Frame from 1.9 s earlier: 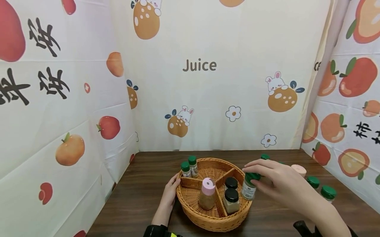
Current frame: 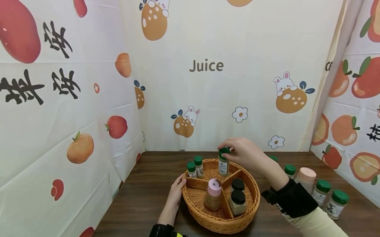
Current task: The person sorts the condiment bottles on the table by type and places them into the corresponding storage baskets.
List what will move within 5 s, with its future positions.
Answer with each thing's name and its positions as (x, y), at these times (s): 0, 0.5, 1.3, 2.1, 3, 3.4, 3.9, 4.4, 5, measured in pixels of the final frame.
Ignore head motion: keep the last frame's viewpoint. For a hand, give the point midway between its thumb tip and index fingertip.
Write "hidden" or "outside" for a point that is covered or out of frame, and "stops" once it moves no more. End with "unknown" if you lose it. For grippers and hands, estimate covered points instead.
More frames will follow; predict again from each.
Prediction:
green-capped spice bottle: (224, 162) (212, 159) (203, 166) (204, 172) stops
right hand: (220, 154) (208, 153) (199, 159) (197, 167) (204, 165) (209, 164) (219, 163) (229, 162) (241, 164)

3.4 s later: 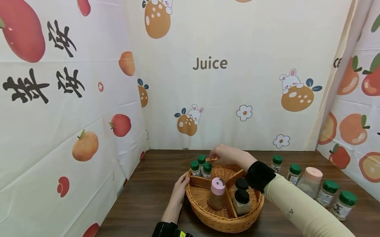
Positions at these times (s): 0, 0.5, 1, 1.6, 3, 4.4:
right hand: (213, 163) (222, 162) (233, 161) (245, 163) (264, 183) (275, 193)

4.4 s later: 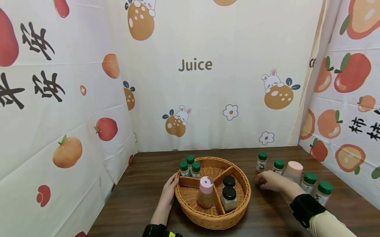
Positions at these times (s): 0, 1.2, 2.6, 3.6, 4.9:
right hand: (261, 188) (270, 169) (312, 171) (322, 183) (323, 189)

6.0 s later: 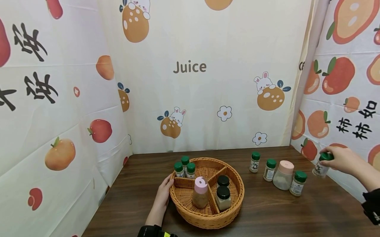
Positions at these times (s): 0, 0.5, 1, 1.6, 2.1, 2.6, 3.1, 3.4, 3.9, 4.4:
green-capped spice bottle: hidden (309, 153) (286, 145) (253, 145) (229, 149) (214, 156) (204, 166) (201, 169) stops

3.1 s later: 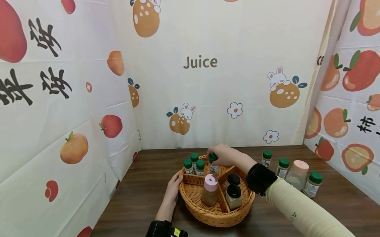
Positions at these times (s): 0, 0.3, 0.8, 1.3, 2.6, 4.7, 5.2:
right hand: (210, 163) (208, 169) (206, 168) (212, 166) (261, 158) unknown

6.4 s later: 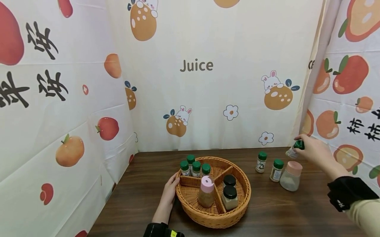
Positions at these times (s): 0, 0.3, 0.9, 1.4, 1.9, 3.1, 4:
green-capped spice bottle: (295, 149) (282, 146) (252, 145) (232, 151) (221, 159) (215, 169) (215, 169)
right hand: (298, 146) (283, 143) (252, 142) (231, 148) (219, 157) (213, 169) (214, 168)

